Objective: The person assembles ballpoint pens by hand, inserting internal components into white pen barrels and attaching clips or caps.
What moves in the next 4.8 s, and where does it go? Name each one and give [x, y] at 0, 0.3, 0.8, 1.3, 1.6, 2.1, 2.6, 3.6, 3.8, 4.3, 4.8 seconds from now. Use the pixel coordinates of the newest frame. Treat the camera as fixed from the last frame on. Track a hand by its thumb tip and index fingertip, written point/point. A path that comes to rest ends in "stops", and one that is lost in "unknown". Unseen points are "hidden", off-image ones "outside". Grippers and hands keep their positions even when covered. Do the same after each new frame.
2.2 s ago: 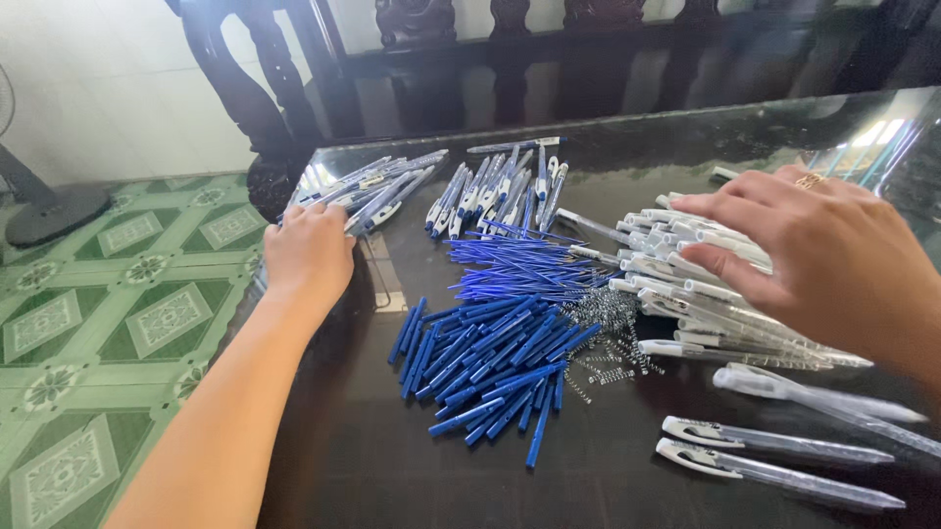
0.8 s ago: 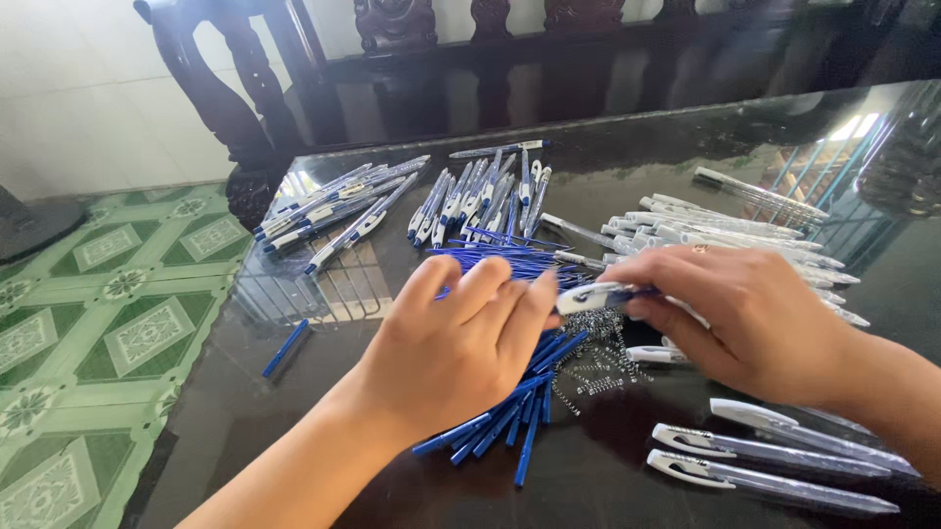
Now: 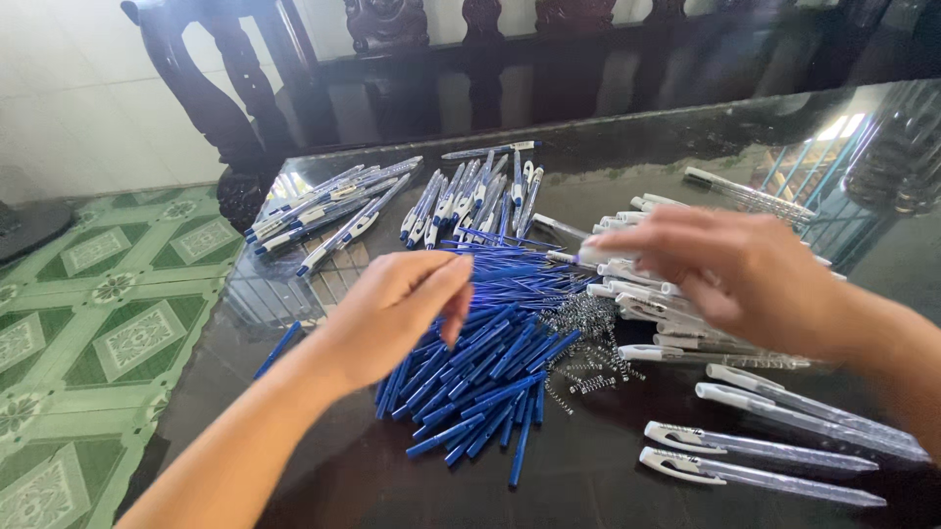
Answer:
clear pen with white clip: [640, 260] [632, 264] [633, 264] [653, 256] [676, 244] hidden hidden hidden hidden hidden hidden
clear pen with white clip: [419, 204] [419, 204] [419, 204] [419, 204] [415, 205] [406, 211] [392, 241] [385, 193] [581, 301] [603, 317] [628, 268]
clear pen with white clip: hidden hidden hidden hidden hidden hidden [409, 231] [406, 251] stops
left hand: [469, 268]/[465, 330] [520, 316]/[476, 300] [491, 263]/[505, 295] [407, 244]/[407, 217] [424, 258]/[430, 234] [406, 261]/[409, 225] [362, 271]/[356, 263] [353, 219]/[350, 228] [560, 330]/[547, 337] [559, 328]/[498, 333] [481, 280]/[465, 342]
right hand: [660, 269]/[597, 254] [641, 268]/[609, 253] [635, 265]/[608, 254] [690, 267]/[629, 246] [682, 252]/[654, 229] [660, 256]/[647, 199] [646, 254]/[634, 190] [640, 266]/[625, 191] [617, 321]/[593, 232] [615, 329]/[594, 301] [634, 265]/[594, 262]

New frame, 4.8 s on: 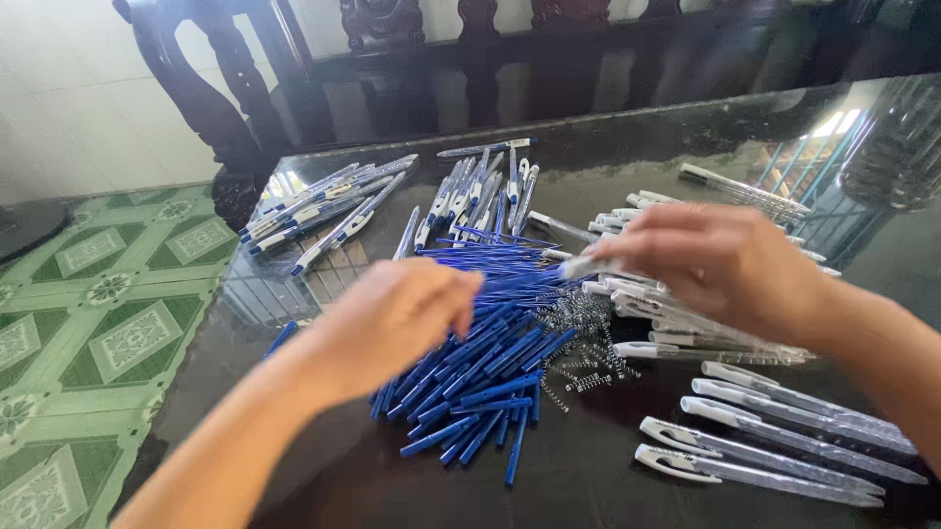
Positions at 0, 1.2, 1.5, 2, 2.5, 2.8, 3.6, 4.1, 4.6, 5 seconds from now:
clear pen with white clip: [625, 264] [642, 273] [679, 232] hidden hidden hidden hidden hidden hidden hidden
clear pen with white clip: [406, 240] [402, 241] hidden hidden hidden hidden hidden [650, 284] [627, 276] [628, 268]
left hand: [478, 278]/[461, 340] [414, 256]/[400, 238] [476, 248]/[453, 251] [475, 239]/[474, 264] [468, 199]/[470, 243] [478, 239]/[474, 223] [484, 195]/[516, 216] [591, 289]/[520, 302] [479, 270]/[446, 334] [530, 310]/[469, 301]
right hand: [632, 262]/[591, 259] [681, 280]/[618, 266] [672, 244]/[658, 231] [655, 247]/[646, 199] [646, 265]/[628, 224] [650, 269]/[631, 230] [624, 285]/[621, 173] [644, 299]/[619, 270] [641, 277]/[563, 262] [617, 272]/[583, 243]

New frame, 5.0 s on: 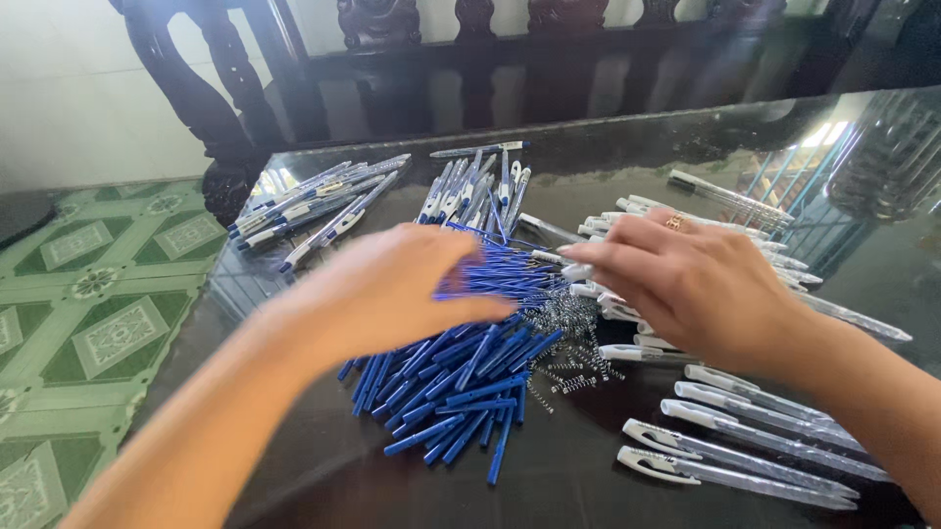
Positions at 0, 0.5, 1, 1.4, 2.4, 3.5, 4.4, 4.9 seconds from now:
clear pen with white clip: [610, 275] [609, 289] [612, 273] [619, 292] hidden hidden hidden hidden
clear pen with white clip: hidden hidden hidden [348, 217] [358, 210] [614, 292] [620, 267] [620, 267]
left hand: [514, 314]/[455, 304] [557, 297]/[547, 317] [496, 264]/[499, 291] [447, 229]/[450, 263] [367, 219]/[333, 230] [608, 307]/[542, 296] [547, 292]/[530, 265] [542, 262]/[534, 261]
right hand: [601, 279]/[569, 249] [594, 293]/[576, 278] [633, 277]/[573, 267] [665, 280]/[590, 281] [649, 258]/[645, 214] [638, 300]/[598, 280] [609, 281]/[580, 257] [610, 284]/[582, 260]

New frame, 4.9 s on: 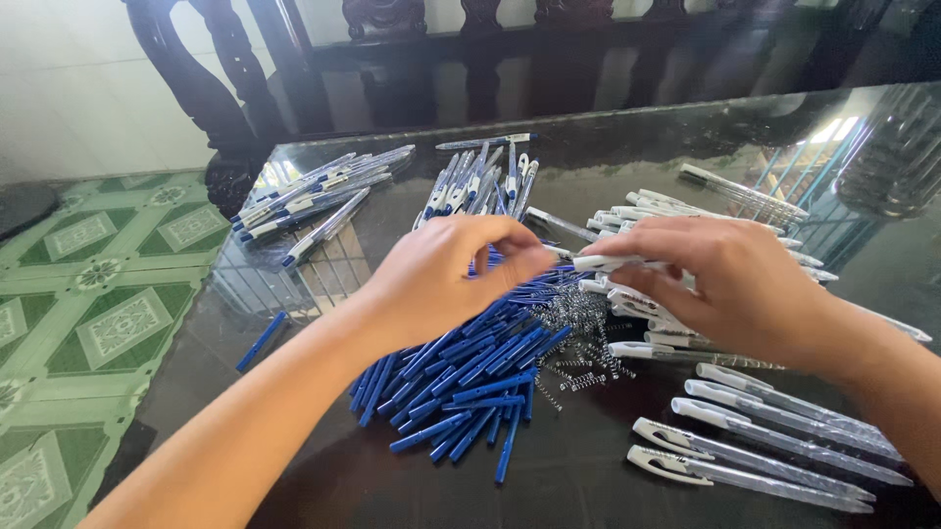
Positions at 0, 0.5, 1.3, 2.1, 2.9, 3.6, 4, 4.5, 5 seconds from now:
clear pen with white clip: [629, 263] [645, 252] hidden hidden hidden hidden hidden hidden hidden
clear pen with white clip: [325, 226] [334, 219] [343, 213] [616, 293] [603, 286] [646, 243] [630, 263] [644, 265] hidden
clear pen with white clip: hidden hidden hidden [312, 238] [312, 238] [312, 238] [312, 238] [346, 216] [358, 208]
thin blue ink refill: hidden hidden hidden hidden hidden [561, 226] [536, 249] hidden hidden
left hand: [549, 258]/[539, 256] [450, 239]/[449, 245] [296, 238]/[314, 238] [584, 301]/[578, 327] [580, 297]/[504, 342] [452, 321]/[410, 329] [502, 260]/[513, 252] [406, 216]/[397, 191] [328, 230]/[310, 240]
right hand: [617, 280]/[589, 255] [648, 260]/[616, 244] [659, 249]/[644, 201] [622, 331]/[573, 269] [652, 286]/[572, 282] [676, 247]/[604, 226] [659, 267]/[589, 240] [668, 283]/[611, 257] [667, 248]/[638, 215]

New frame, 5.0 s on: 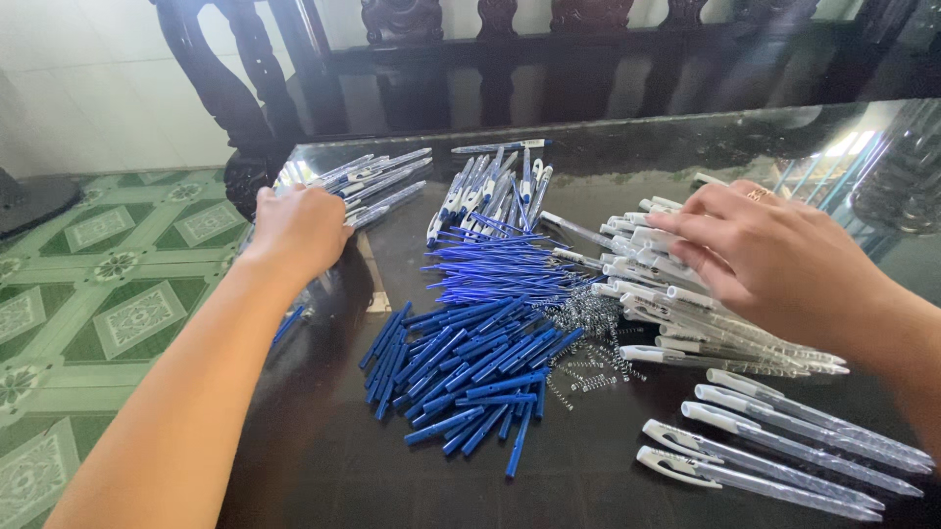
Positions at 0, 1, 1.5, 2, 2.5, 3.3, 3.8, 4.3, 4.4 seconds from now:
clear pen with white clip: [375, 207] [407, 149] [630, 263] [630, 286] [668, 240] [658, 262] [659, 270] [656, 288] [655, 280]
thin blue ink refill: hidden hidden hidden hidden hidden [553, 258] [524, 258] [538, 253] [535, 253]
left hand: [344, 229]/[327, 238] [397, 153]/[396, 142] [569, 239]/[598, 225] [583, 305]/[553, 295] [473, 266]/[460, 292] [518, 265]/[512, 289] [479, 255]/[487, 250] [491, 248]/[502, 240] [493, 248]/[502, 240]
right hand: [677, 254]/[650, 222] [647, 268]/[634, 188] [648, 290]/[627, 260] [645, 309]/[615, 275] [664, 255]/[620, 223] [663, 265]/[627, 253] [682, 274]/[630, 259] [629, 309]/[607, 271] [634, 301]/[611, 267]

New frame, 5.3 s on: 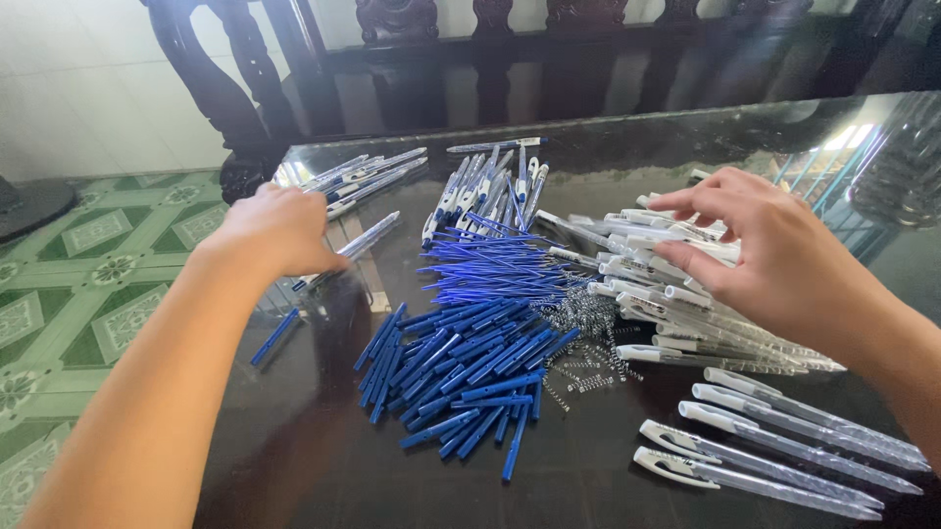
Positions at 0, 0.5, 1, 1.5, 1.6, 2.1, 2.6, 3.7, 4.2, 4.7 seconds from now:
clear pen with white clip: [348, 250] [353, 228] [637, 268] [618, 294] [616, 296] [656, 245] [642, 285] [646, 272] [651, 268] hidden
clear pen with white clip: hidden hidden hidden hidden hidden hidden [451, 193] [451, 193] [451, 193] [414, 213]
left hand: [349, 267]/[302, 252] [317, 240]/[304, 251] [603, 278]/[533, 282] [566, 312]/[536, 306] [529, 309]/[516, 322] [465, 303]/[439, 325] [601, 297]/[577, 323] [482, 261]/[495, 249] [427, 205]/[438, 181] [394, 238]/[396, 243]
right hand: [661, 255]/[649, 214] [653, 256]/[642, 214] [631, 309]/[607, 259] [629, 307]/[589, 288] [661, 300]/[578, 292] [659, 261]/[612, 224] [669, 262]/[608, 260] [645, 278]/[615, 256] [663, 256]/[634, 210] [620, 322]/[596, 232]

